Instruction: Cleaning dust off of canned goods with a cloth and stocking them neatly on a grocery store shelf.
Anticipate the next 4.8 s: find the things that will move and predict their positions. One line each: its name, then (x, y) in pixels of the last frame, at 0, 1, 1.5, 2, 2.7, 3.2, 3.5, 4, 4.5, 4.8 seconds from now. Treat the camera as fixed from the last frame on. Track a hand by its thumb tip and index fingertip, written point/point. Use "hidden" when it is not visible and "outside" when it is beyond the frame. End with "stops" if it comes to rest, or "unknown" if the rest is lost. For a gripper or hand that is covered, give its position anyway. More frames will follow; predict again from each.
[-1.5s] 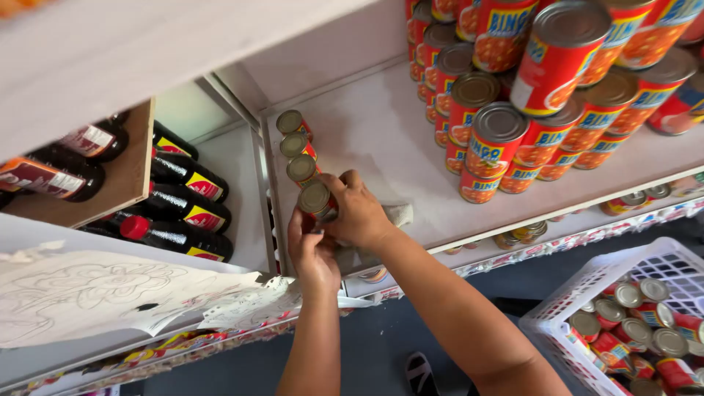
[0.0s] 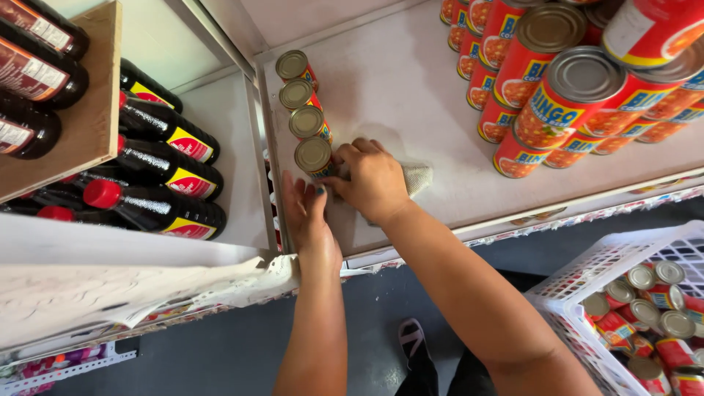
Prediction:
small red Bingo can: hidden (599, 306) (556, 309) (671, 358) (664, 377) (687, 378) (693, 377) outside outside outside
grey and yellow cleaning cloth: (411, 178) (684, 371) (681, 382) outside outside outside outside outside outside outside
left hand: (323, 189)/(283, 175) (580, 328)/(593, 311) (566, 325)/(547, 291) outside/(664, 338) (695, 381)/(667, 349) (703, 363)/(685, 347) outside/(695, 345) outside outside outside
right hand: (326, 184)/(340, 163) outside outside/(703, 377) outside outside outside outside outside outside outside

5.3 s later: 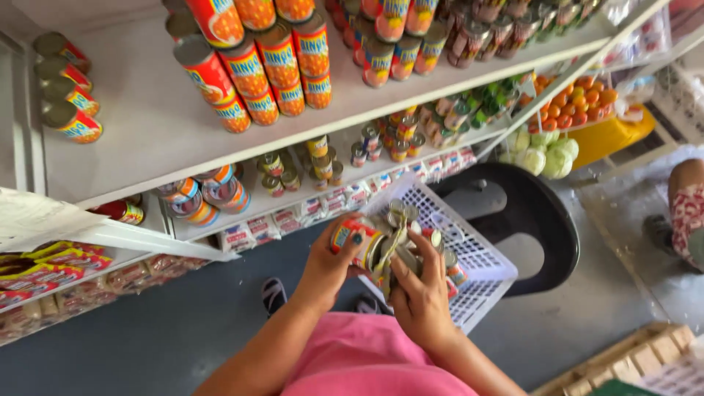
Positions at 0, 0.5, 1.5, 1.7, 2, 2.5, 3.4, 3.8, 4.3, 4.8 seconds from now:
small red Bingo can: (357, 242) (357, 234) (351, 232) (352, 259) (344, 272) (349, 286) (358, 255) (360, 270) (356, 271) (364, 265)
grey and yellow cleaning cloth: (395, 251) (399, 239) (374, 241) (361, 242) (366, 265) (377, 279) (378, 264) (382, 272) stops
left hand: (360, 242)/(357, 216) (366, 219)/(367, 206) (370, 256)/(337, 184) (354, 250)/(349, 214) (341, 263)/(352, 216) (348, 297)/(377, 222) (366, 257)/(367, 230) (370, 276)/(373, 242) (381, 285)/(366, 241) (362, 270)/(374, 232)
right hand: (399, 288)/(389, 258) (401, 267)/(384, 252) (390, 275)/(384, 231) (363, 242)/(357, 199) (350, 280)/(353, 218) (364, 278)/(373, 269) (384, 245)/(372, 241) (373, 258)/(372, 241) (372, 265)/(374, 244) (377, 251)/(379, 227)

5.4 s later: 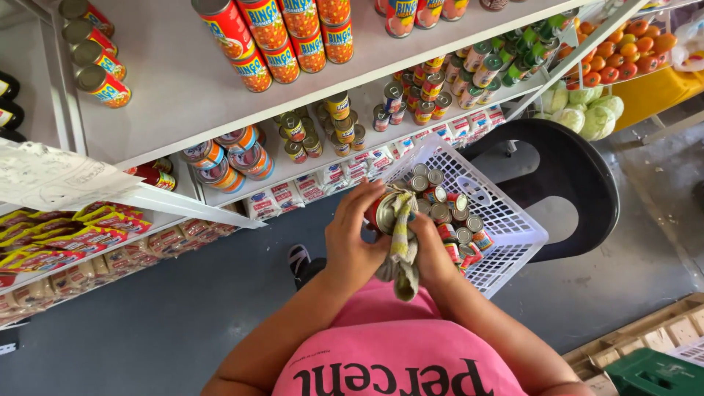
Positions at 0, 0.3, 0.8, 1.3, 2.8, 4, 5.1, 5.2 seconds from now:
small red Bingo can: (382, 212) (391, 231) (399, 242) (405, 214) (421, 201) (398, 227) (392, 219) (381, 226)
grey and yellow cleaning cloth: (403, 242) (414, 240) (426, 248) (419, 223) (428, 233) (409, 237) (401, 236) (401, 244)
left hand: (391, 221)/(386, 185) (403, 250)/(410, 199) (418, 264)/(448, 200) (427, 240)/(416, 161) (428, 220)/(433, 179) (405, 251)/(422, 195) (395, 238)/(390, 186) (384, 248)/(386, 193)
right hand: (408, 217)/(391, 219) (412, 235)/(406, 209) (418, 237)/(405, 207) (416, 207)/(407, 197) (424, 184)/(411, 184) (420, 227)/(406, 202) (409, 227)/(389, 207) (402, 243)/(395, 210)

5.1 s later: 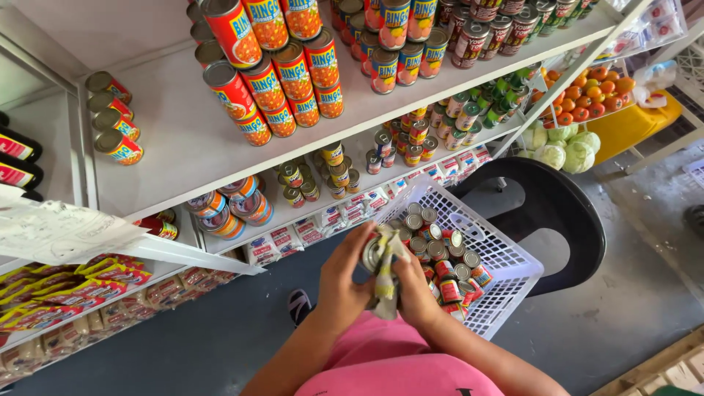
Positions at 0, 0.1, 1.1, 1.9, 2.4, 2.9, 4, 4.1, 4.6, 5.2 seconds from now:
small red Bingo can: (375, 254) (366, 261) (364, 261) (173, 217) (121, 183) (133, 182) (121, 180) (114, 174) stops
grey and yellow cleaning cloth: (387, 271) (389, 279) (392, 261) (280, 252) (179, 223) (165, 215) (163, 223) (160, 219) (160, 200) (374, 265)
left hand: (380, 272)/(370, 225) (371, 283)/(367, 231) (373, 284)/(371, 235) (177, 230)/(156, 207) (135, 192)/(104, 178) (146, 209)/(101, 188) (139, 209)/(100, 181) (132, 202)/(94, 175) (132, 199)/(88, 178) (329, 275)/(340, 255)
right hand: (393, 261)/(375, 244) (389, 277)/(381, 247) (388, 264)/(384, 255) (273, 248)/(252, 224) (143, 206)/(131, 173) (140, 195)/(145, 147) (140, 206)/(135, 163) (136, 202)/(136, 162) (148, 171)/(152, 153) (383, 273)/(393, 265)

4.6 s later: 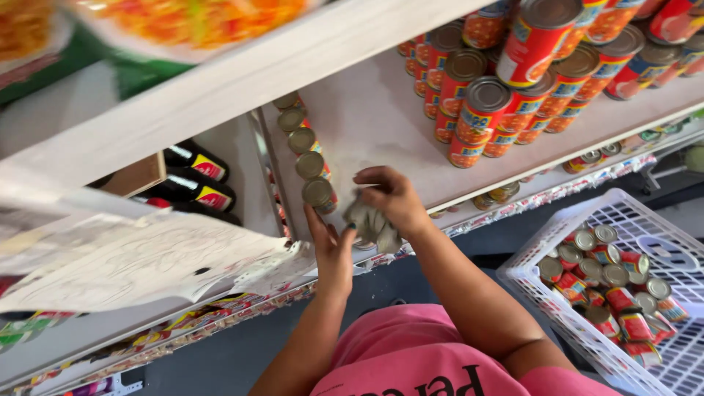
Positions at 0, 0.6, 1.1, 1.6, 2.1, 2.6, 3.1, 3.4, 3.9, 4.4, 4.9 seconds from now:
small red Bingo can: hidden hidden (524, 263) (632, 254) (629, 257) (580, 285) (549, 276) (533, 275) (525, 264) (534, 265) (547, 269)
grey and yellow cleaning cloth: (372, 223) (559, 288) (612, 308) (641, 251) (662, 251) (611, 280) (591, 281) (561, 265) (548, 283) (559, 288) (566, 294)
left hand: (357, 226)/(306, 202) (536, 306)/(547, 283) (532, 272)/(515, 252) (644, 273)/(640, 233) (654, 265)/(635, 204) (592, 309)/(582, 243) (564, 296)/(541, 228) (550, 294)/(532, 225) (528, 288)/(528, 230) (543, 291)/(539, 230) (536, 276)/(561, 245)
right hand: (361, 192)/(360, 171) (577, 299)/(580, 287) (629, 303)/(630, 299) (643, 273)/(648, 249) (692, 291)/(659, 264) (650, 313)/(619, 294) (618, 289)/(579, 264) (591, 287)/(556, 258) (563, 298)/(544, 270) (572, 313)/(544, 284) (580, 302)/(558, 275)

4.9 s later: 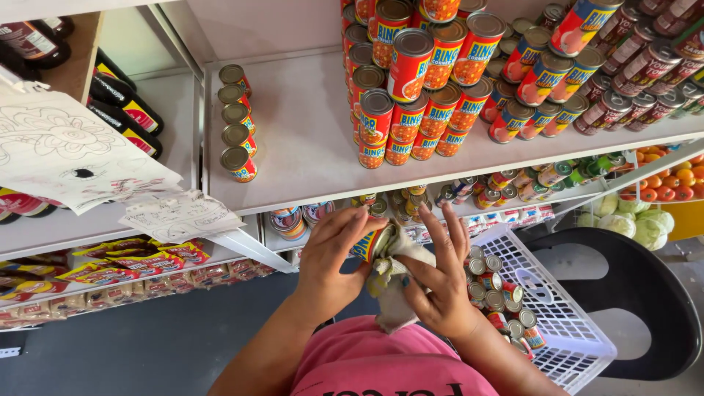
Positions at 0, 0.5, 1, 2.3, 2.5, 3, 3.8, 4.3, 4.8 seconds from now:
small red Bingo can: (371, 243) (379, 239) (375, 245) (384, 217) (384, 227) (389, 249) (383, 215) stops
grey and yellow cleaning cloth: (396, 275) (388, 275) (404, 240) (385, 275) (396, 259) (407, 287) (405, 240) (399, 244) (399, 244)
left hand: (373, 255)/(369, 214) (387, 256)/(379, 214) (384, 262)/(374, 200) (382, 239)/(372, 187) (405, 253)/(380, 189) (387, 271)/(402, 217) (359, 199)/(378, 178) (358, 196)/(373, 181) (362, 198)/(377, 188)
right hand: (407, 285)/(392, 257) (396, 289)/(374, 268) (408, 276)/(392, 251) (414, 207)/(401, 196) (413, 206)/(397, 203) (415, 235)/(393, 237) (408, 226)/(407, 219) (376, 253)/(397, 208) (378, 235)/(400, 207)

